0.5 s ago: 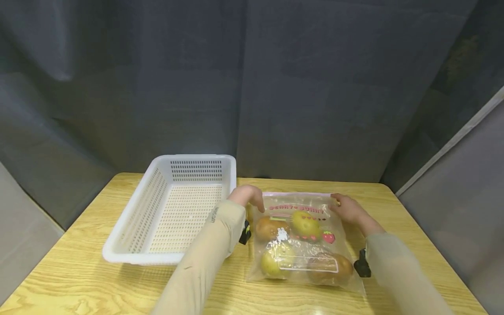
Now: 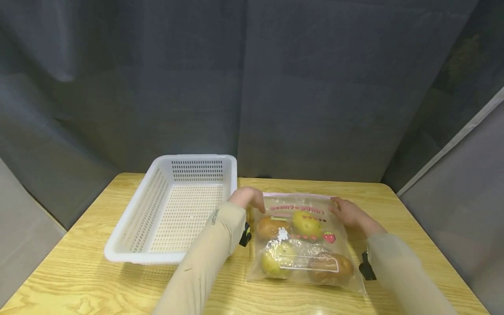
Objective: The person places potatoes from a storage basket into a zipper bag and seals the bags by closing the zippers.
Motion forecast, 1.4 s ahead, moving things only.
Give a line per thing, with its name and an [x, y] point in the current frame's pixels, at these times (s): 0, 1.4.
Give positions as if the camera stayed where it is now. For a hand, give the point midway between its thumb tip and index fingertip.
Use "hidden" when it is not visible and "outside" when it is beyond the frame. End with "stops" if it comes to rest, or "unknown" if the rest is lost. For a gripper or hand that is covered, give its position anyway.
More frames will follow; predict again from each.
left hand: [269, 207] [277, 190]
right hand: [335, 201] [333, 180]

